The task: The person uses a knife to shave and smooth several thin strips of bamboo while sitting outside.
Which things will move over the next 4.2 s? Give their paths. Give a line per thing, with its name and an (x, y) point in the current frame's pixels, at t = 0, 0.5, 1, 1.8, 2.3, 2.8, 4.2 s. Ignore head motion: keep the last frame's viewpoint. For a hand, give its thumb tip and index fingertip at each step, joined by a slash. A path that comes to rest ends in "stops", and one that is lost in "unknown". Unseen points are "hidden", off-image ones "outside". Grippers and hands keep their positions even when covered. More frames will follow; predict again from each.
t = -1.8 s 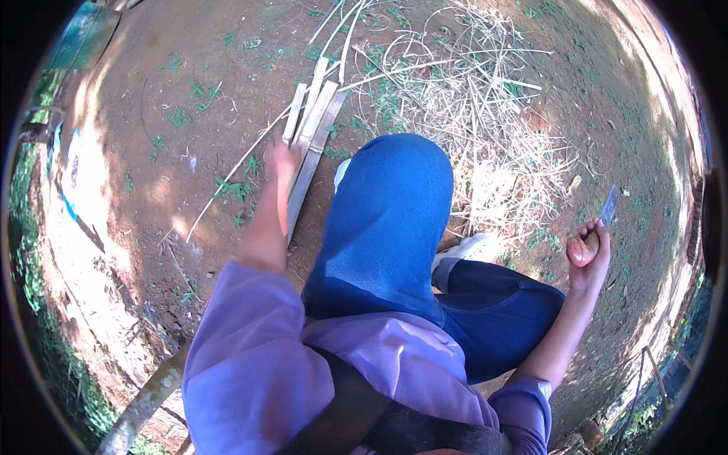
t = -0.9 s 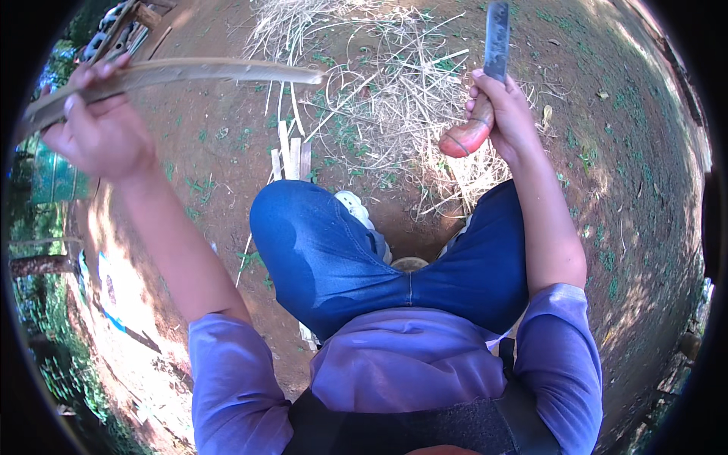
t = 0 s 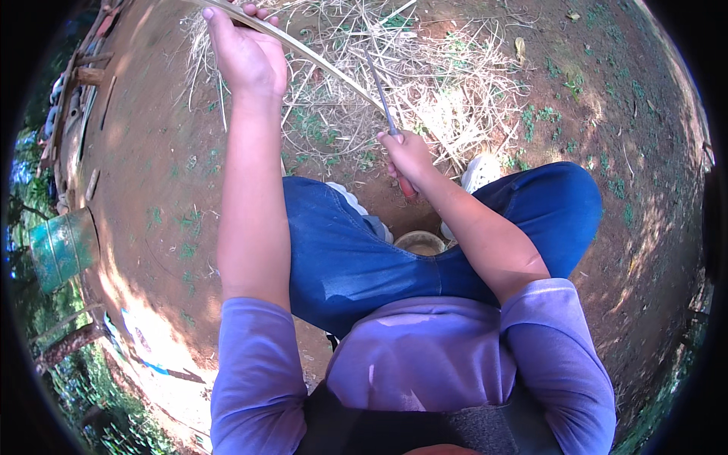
large knife with red handle: (389, 121) (363, 103) (409, 106) (408, 97) (403, 77) (409, 104) (408, 131)
long flat bamboo strip: (256, 23) (275, 27) (369, 48) (370, 40) (370, 43) (364, 28) (352, 48)
left hand: (206, 12)/outside outside outside outside outside outside outside
right hand: (380, 134)/(387, 150) (371, 120)/(364, 147) (419, 129)/(410, 150) (418, 122)/(412, 150) (407, 113)/(403, 138) (416, 122)/(408, 148) (409, 141)/(411, 161)

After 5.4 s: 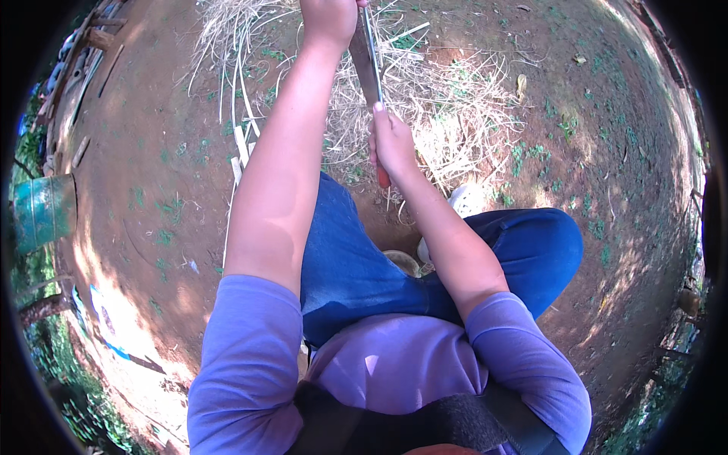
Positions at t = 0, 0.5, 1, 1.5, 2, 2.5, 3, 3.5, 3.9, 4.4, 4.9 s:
large knife with red handle: (377, 85) (386, 126) (388, 121) (389, 129) (400, 149) (395, 129) (361, 126) (374, 141) (384, 141) (391, 154) (389, 151)
long flat bamboo strip: (359, 41) (340, 34) (347, 41) (333, 42) (329, 47) (294, 55) (270, 45) (253, 35) (246, 43) stops
left hand: outside outside outside outside outside outside (183, 9)/(215, 8) (190, 9)/(215, 5) (185, 22)/(209, 18) (208, 8)/(210, 14) (210, 12)/(210, 21)
right hand: (378, 106)/(372, 132) (391, 139)/(382, 162) (384, 135)/(385, 154) (393, 135)/(386, 160) (403, 157)/(402, 180) (396, 140)/(388, 163) (360, 143)/(364, 165) (370, 146)/(367, 171) (382, 144)/(377, 171) (387, 158)/(387, 179) (385, 153)/(383, 176)

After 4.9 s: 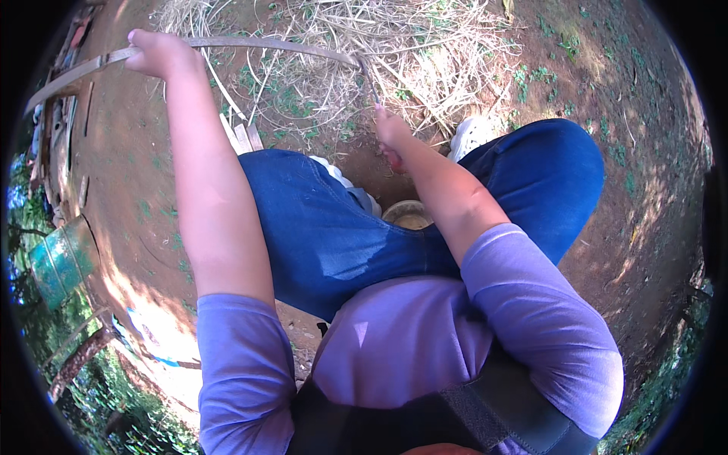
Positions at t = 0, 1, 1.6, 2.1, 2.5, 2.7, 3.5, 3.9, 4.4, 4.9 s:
large knife with red handle: (375, 99) (370, 76) (372, 80) (373, 80) (374, 81) (372, 81) (298, 64) (314, 84) (307, 86) (284, 63)
long flat bamboo strip: (188, 42) (199, 15) (155, 16) (117, 53) (79, 100) (115, 51) (184, 20) (167, 51) (137, 76) (134, 48)
left hand: (136, 32)/(143, 37) (222, 15)/(211, 20) (150, 21)/(157, 10) (118, 50)/(111, 43) (110, 73)/(106, 59) (118, 39)/(117, 36) (211, 5)/(240, 7) (193, 26)/(205, 19) (117, 59)/(139, 70) (81, 127)/outside
right hand: (371, 101)/(376, 126) (367, 84)/(364, 108) (370, 86)/(368, 110) (375, 88)/(371, 116) (375, 91)/(373, 116) (370, 94)/(371, 117) (299, 100)/(312, 105) (312, 109)/(322, 113) (297, 112)/(312, 120) (274, 96)/(295, 104)

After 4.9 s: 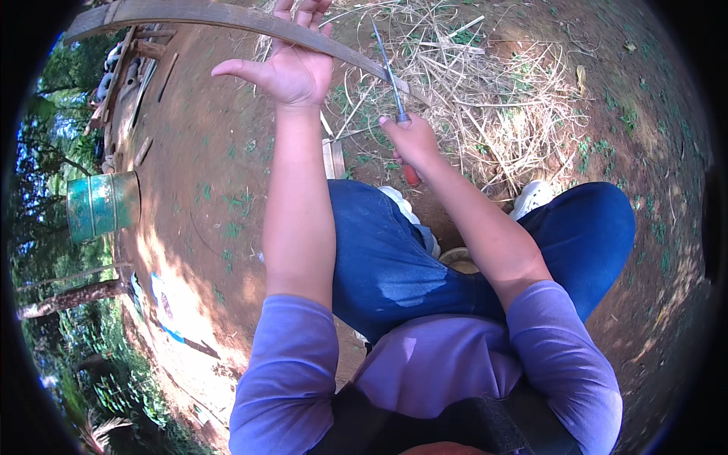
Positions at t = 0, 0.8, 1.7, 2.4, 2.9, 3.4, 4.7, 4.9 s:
large knife with red handle: (396, 93) (399, 91) (404, 91) (406, 90) (428, 134) (368, 101) (418, 130) (384, 111)
long flat bamboo strip: (279, 28) (302, 21) (319, 16) (334, 19) (268, 32) (278, 42) (279, 47) (286, 40)
left hand: (205, 76)/outside (200, 72)/outside (202, 93)/outside (210, 50)/outside (247, 11)/(271, 24) (240, 17)/(263, 27) (237, 25)/(257, 36) (241, 18)/(259, 31)
right hand: (381, 121)/(397, 133) (384, 115)/(399, 128) (389, 115)/(404, 129) (388, 115)/(400, 129) (410, 146)/(417, 157) (379, 135)/(392, 145) (405, 146)/(409, 154) (392, 143)/(398, 147)

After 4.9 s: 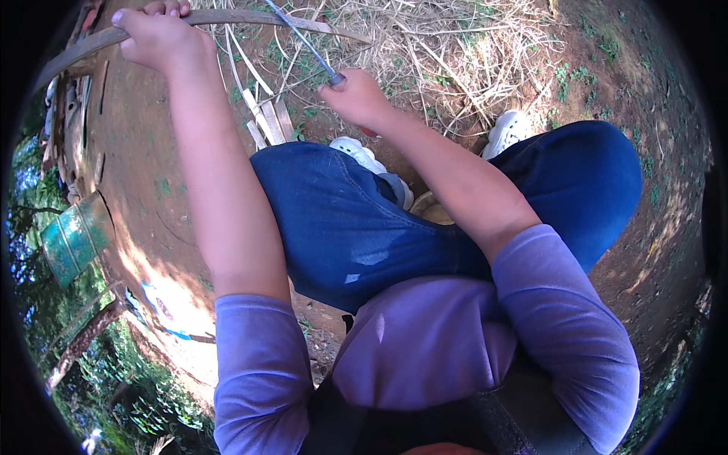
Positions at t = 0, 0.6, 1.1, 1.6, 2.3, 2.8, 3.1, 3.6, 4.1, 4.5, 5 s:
large knife with red handle: (318, 59) (380, 81) (370, 69) (347, 64) (347, 64) (341, 63) (336, 64) (345, 65) (337, 65) (360, 71) (318, 49)
long flat bamboo strip: (176, 19) (180, 18) (198, 6) (175, 19) (179, 21) (186, 13) (178, 19) (173, 28) (180, 17) stops
left hand: (120, 20)/(143, 23) (121, 10)/(146, 11) outside (110, 19)/(137, 21) (112, 22)/(135, 24) (112, 13)/(136, 16) (110, 22)/(132, 25) (108, 31)/(126, 25) (114, 29)/(132, 22) (106, 25)/(135, 18) (109, 19)/(138, 19)
right hand: (335, 93)/(342, 96) (362, 96)/(366, 104) (355, 89)/(359, 96) (342, 93)/(351, 99) (347, 93)/(349, 98) (336, 88)/(340, 97) (335, 90)/(339, 97) (342, 93)/(345, 101) (336, 94)/(343, 94) (342, 92)/(350, 97) (328, 83)/(337, 89)

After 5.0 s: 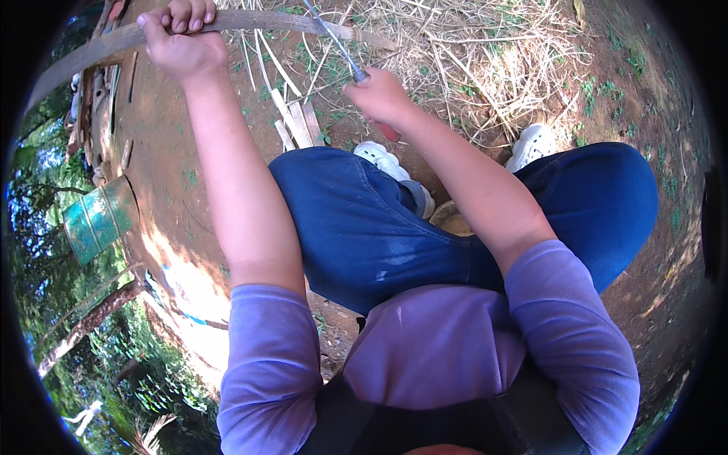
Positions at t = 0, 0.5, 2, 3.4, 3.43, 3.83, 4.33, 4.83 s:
large knife with red handle: (345, 55) (407, 82) outside (282, 223) (278, 221) (281, 217) (252, 245) (296, 162)
long flat bamboo strip: (205, 20) (208, 16) (227, 19) (282, 81) (278, 81) (293, 78) (279, 82) (296, 75)
left hand: (134, 23)/(163, 24) (145, 14)/(174, 15) (141, 96)/(190, 38) (274, 133)/(283, 147) (272, 134)/(281, 148) (269, 130)/(301, 145) (277, 135)/(282, 150) (280, 144)/(291, 158)
right hand: (354, 89)/(363, 95) (390, 99)/(396, 107) outside (416, 298)/(353, 231) (416, 305)/(355, 231) (424, 300)/(368, 221) (414, 322)/(344, 242) (447, 218)/(405, 134)

